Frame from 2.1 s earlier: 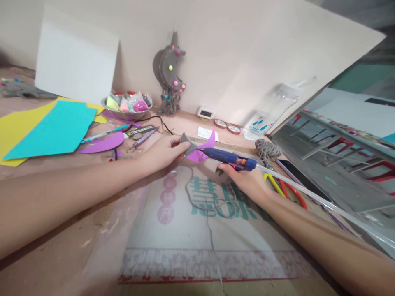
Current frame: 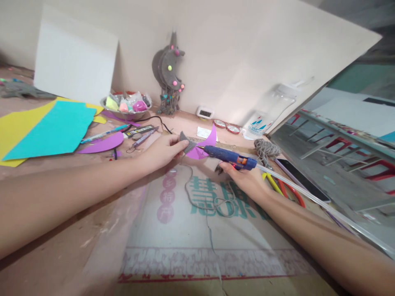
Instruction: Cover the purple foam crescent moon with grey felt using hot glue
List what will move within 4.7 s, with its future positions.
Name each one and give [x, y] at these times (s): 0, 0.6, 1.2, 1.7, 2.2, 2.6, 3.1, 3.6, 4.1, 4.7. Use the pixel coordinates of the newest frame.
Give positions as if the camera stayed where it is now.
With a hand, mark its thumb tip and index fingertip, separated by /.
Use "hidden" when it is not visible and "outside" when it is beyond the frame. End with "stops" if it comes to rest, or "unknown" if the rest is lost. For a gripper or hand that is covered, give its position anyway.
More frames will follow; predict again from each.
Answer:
blue hot glue gun: [230, 157] [226, 163] [227, 162] [227, 162] [228, 161] [228, 160] [228, 157] [259, 125] [222, 126] [223, 126]
purple foam crescent with grey tip: [200, 151] [203, 148] [203, 149] [203, 149] [202, 149] [201, 151] [200, 152] [203, 153] [205, 152] [203, 144]
right hand: [220, 162]/[222, 165] [216, 168]/[220, 168] [215, 168]/[220, 168] [216, 167]/[220, 168] [217, 167]/[220, 168] [218, 166]/[220, 167] [219, 162]/[219, 164] [250, 131]/[239, 138] [219, 131]/[222, 131] [221, 140]/[215, 140]

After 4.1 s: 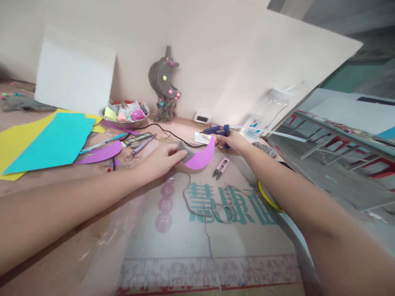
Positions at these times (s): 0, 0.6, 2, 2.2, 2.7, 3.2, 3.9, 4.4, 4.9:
purple foam crescent with grey tip: [201, 159] [199, 150] [202, 167] [202, 166] [201, 167] [201, 169] [198, 170] [199, 173] [202, 175]
loose grey yarn strand: [206, 212] [206, 212] [221, 186] [221, 186] [221, 187] [223, 189] [227, 196] [228, 195] [233, 184]
left hand: [187, 152]/[178, 163] [185, 147]/[179, 160] [196, 171]/[193, 165] [195, 170]/[193, 167] [190, 171]/[192, 167] [191, 167]/[190, 169] [188, 159]/[189, 157] [187, 157]/[191, 154] [188, 157]/[192, 154]
right hand: [215, 136]/[219, 136] [217, 146]/[212, 146] [214, 151]/[217, 158] [213, 154]/[216, 159] [211, 155]/[215, 161] [212, 157]/[214, 162] [208, 161]/[207, 164] [211, 159]/[210, 160] [216, 152]/[218, 155]

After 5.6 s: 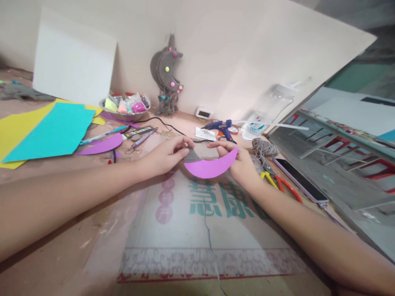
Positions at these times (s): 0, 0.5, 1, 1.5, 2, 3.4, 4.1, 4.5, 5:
purple foam crescent with grey tip: [209, 169] [210, 171] [213, 176] [220, 181] [220, 181] [209, 175] [209, 174] [203, 154] [211, 156]
loose grey yarn strand: [235, 183] [227, 188] [227, 194] [228, 198] [228, 198] [225, 194] [225, 194] [227, 182] [218, 192]
left hand: [189, 151]/[194, 148] [189, 153]/[195, 150] [192, 157]/[198, 158] [195, 169]/[207, 162] [192, 172]/[209, 163] [197, 154]/[194, 161] [197, 153]/[192, 161] [189, 140]/[183, 149] [196, 155]/[192, 159]
right hand: [218, 148]/[211, 147] [206, 158]/[203, 155] [205, 157]/[202, 162] [205, 162]/[204, 165] [205, 164]/[206, 166] [204, 161]/[205, 160] [205, 158]/[205, 157] [237, 140]/[220, 153] [209, 156]/[211, 167]

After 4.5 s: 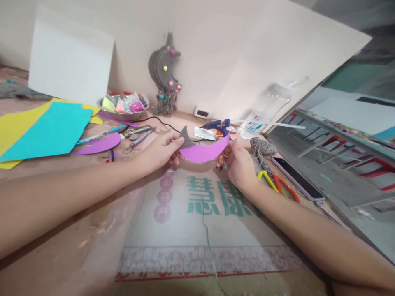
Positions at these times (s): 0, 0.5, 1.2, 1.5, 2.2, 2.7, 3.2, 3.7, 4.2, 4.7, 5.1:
purple foam crescent with grey tip: [201, 153] [209, 155] [211, 157] [212, 156] [212, 156] [210, 156] [211, 156] [212, 155] [212, 156] [212, 155] [210, 149]
loose grey yarn strand: [225, 181] [216, 190] stops
left hand: [187, 139]/[181, 148] [194, 154]/[190, 157] [192, 148]/[182, 157] [192, 154]/[187, 159] [190, 153]/[187, 160] [193, 152]/[189, 156] [193, 154]/[189, 159] [193, 153]/[189, 157] [193, 157]/[193, 161] [193, 156]/[189, 160] [193, 149]/[188, 155]
right hand: [235, 139]/[218, 152] [207, 155]/[209, 166] [206, 157]/[207, 165] [206, 155]/[207, 164] [205, 156]/[207, 167] [204, 158]/[206, 167] [204, 158]/[205, 166] [205, 157]/[207, 167] [204, 158]/[205, 166] [203, 159]/[204, 166] [201, 164]/[203, 153]

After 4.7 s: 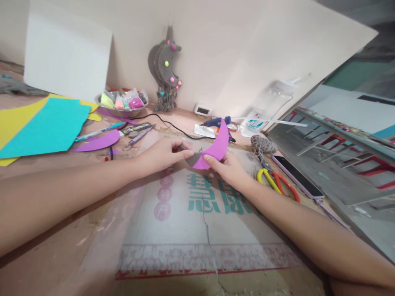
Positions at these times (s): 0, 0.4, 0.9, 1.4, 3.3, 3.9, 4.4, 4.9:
purple foam crescent with grey tip: [213, 153] [211, 146] [213, 155] [214, 158] [193, 163] [189, 158] stops
loose grey yarn strand: [216, 188] [216, 188] [217, 187] [217, 188] [211, 171] [208, 168] stops
left hand: [194, 153]/[190, 158] [193, 146]/[188, 153] [194, 151]/[190, 157] [193, 154]/[190, 160] [192, 145]/[182, 157] [186, 138]/[180, 147] [187, 137]/[179, 146] unknown
right hand: [204, 156]/[204, 164] [201, 161]/[203, 151] [208, 160]/[204, 140] [209, 160]/[204, 156] [206, 152]/[207, 164] [205, 157]/[202, 164] [201, 162]/[197, 162] [205, 154]/[200, 154]

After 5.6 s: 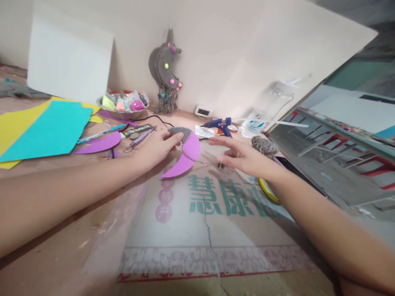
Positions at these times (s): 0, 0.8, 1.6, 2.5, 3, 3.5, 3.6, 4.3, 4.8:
blue hot glue gun: [220, 124] [220, 124] [220, 124] [222, 123] [229, 140] [224, 158] [222, 158] [218, 160] [218, 160]
purple foam crescent with grey tip: [189, 155] [189, 156] [191, 160] [191, 160] [189, 161] [187, 165] stops
loose grey yarn strand: [213, 164] hidden [200, 229] stops
left hand: [184, 134]/[179, 145] [184, 136]/[177, 147] [187, 140]/[180, 150] [188, 141]/[181, 152] [187, 142]/[179, 154] stops

